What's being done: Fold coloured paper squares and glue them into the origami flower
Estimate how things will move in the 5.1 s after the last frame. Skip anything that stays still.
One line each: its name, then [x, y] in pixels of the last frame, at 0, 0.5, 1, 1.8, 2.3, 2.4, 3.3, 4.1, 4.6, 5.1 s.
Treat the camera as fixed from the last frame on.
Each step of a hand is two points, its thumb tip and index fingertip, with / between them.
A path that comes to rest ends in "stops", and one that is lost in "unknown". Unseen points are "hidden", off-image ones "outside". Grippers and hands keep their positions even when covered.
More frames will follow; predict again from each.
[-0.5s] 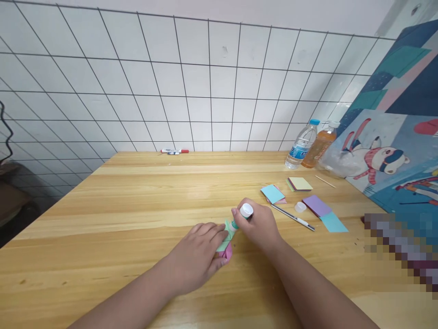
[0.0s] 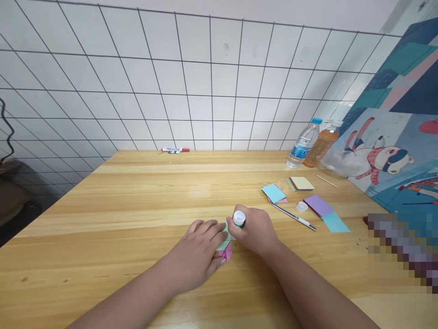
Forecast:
glue stick: [239, 219] [236, 219] [236, 219] [242, 216] [237, 219] [238, 219] [239, 214] [244, 200] [258, 183] [250, 193]
green and pink origami flower: [226, 243] [226, 246] [226, 245] [226, 241] [226, 245] [226, 245] [227, 240] [225, 234] stops
left hand: [225, 257]/[234, 238] [224, 259]/[233, 237] [224, 259]/[233, 238] [224, 260]/[232, 239] [224, 260]/[234, 236] [224, 260]/[233, 238] [225, 260]/[233, 237] [225, 257]/[229, 231] stops
right hand: [230, 218]/[238, 223] [228, 219]/[237, 222] [228, 216]/[236, 220] [233, 215]/[241, 221] [229, 219]/[238, 224] [230, 218]/[239, 222] [230, 214]/[238, 217] [242, 200]/[242, 197] [256, 189]/[253, 188] [249, 203]/[250, 198]

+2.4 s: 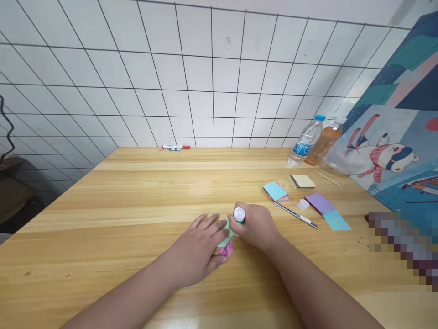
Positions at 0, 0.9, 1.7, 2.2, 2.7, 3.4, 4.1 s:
glue stick: [239, 216] [240, 211] [245, 197] [259, 180] [251, 191] stops
green and pink origami flower: [227, 241] [228, 237] [225, 231] stops
left hand: [225, 257]/[234, 235] [225, 256]/[234, 234] [226, 253]/[230, 228] [224, 249]/[230, 226] [227, 250]/[230, 228] [226, 245]/[229, 229] [227, 244]/[229, 230]
right hand: [231, 215]/[239, 219] [231, 211]/[239, 214] [243, 197]/[243, 194] [257, 186]/[254, 185] [249, 201]/[251, 195] [258, 220]/[240, 205] [247, 221]/[243, 220]

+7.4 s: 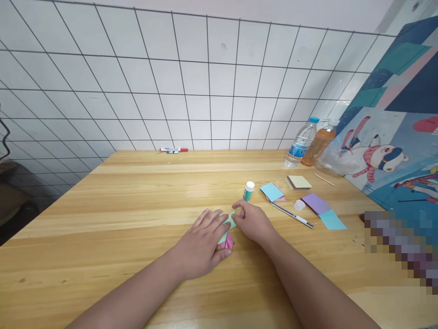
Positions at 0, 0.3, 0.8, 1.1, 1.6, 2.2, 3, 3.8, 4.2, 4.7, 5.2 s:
green and pink origami flower: [227, 234] [226, 233] [217, 225] [216, 225] [216, 219] [220, 220] [218, 214] [210, 214] [212, 217] [213, 221] [212, 222]
left hand: [229, 251]/[233, 226] [230, 252]/[234, 226] [196, 221]/[212, 206] [211, 224]/[211, 219] [209, 221]/[210, 213] [216, 230]/[224, 213] [221, 248]/[229, 218] [211, 221]/[205, 204] [209, 219]/[202, 217] [211, 222]/[206, 220] [212, 222]/[210, 222]
right hand: [235, 215]/[233, 209] [235, 214]/[233, 209] [234, 214]/[233, 216] [230, 221]/[225, 219] [228, 217]/[226, 216] [232, 218]/[220, 209] [234, 213]/[229, 210] [228, 216]/[225, 219] [230, 228]/[222, 214] [223, 224]/[222, 222] [221, 225]/[219, 227]

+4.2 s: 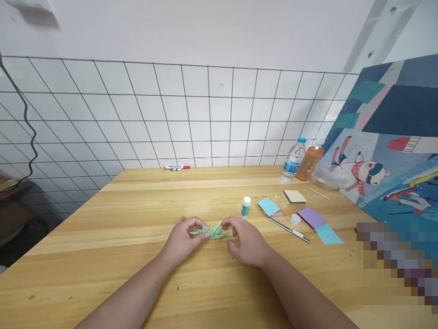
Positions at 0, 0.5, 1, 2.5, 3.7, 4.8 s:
left hand: [209, 233]/[203, 232] [211, 237]/[207, 235] [213, 237]/[211, 237] [200, 217]/[196, 208] [201, 223]/[199, 214] [204, 225]/[206, 217]
right hand: [230, 242]/[222, 229] [223, 239]/[222, 236] [221, 239]/[219, 242] [228, 229]/[227, 217] [235, 232]/[228, 229] [227, 230]/[226, 221]

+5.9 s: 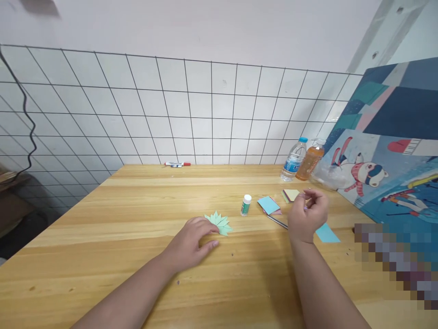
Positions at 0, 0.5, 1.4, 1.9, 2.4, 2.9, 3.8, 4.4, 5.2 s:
light blue paper square: [268, 205] [265, 203] [267, 201] [268, 200] [266, 200] [279, 191] [211, 239] [218, 230] [219, 233]
left hand: [217, 242]/[220, 234] [219, 249]/[224, 227] [219, 248]/[225, 235] [218, 246]/[225, 239] [218, 245]/[224, 242] [216, 245]/[224, 248] [215, 229]/[216, 238] [218, 235]/[218, 245] [217, 233]/[215, 248]
right hand: [301, 196]/[301, 192] [266, 210]/[268, 203] [269, 207]/[267, 207] [275, 203]/[271, 206] [272, 207]/[270, 210] [283, 198]/[282, 195] [220, 243]/[214, 241] [219, 231]/[220, 220] [221, 226]/[223, 230]

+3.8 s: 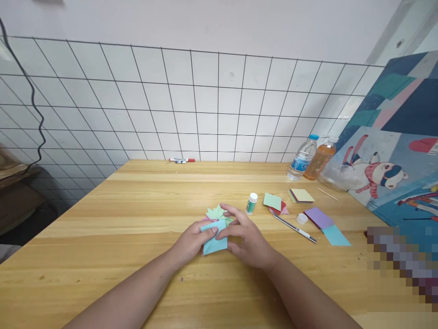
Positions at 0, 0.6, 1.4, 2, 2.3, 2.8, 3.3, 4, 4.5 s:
light blue paper square: [215, 237] [222, 228] [223, 231] [222, 232] [222, 236] [221, 233] [216, 240] [215, 237] [215, 236]
left hand: [219, 227]/[220, 236] [222, 233]/[222, 243] [221, 231]/[219, 246] [221, 233]/[220, 247] [221, 235]/[214, 247] [220, 231]/[214, 243] [219, 225]/[219, 232] [217, 222]/[216, 228] [216, 220]/[213, 226]
right hand: [225, 241]/[218, 239] [224, 229]/[225, 218] [226, 224]/[227, 228] [225, 226]/[227, 230] [223, 230]/[227, 235] [224, 228]/[229, 232] [219, 232]/[222, 236] stops

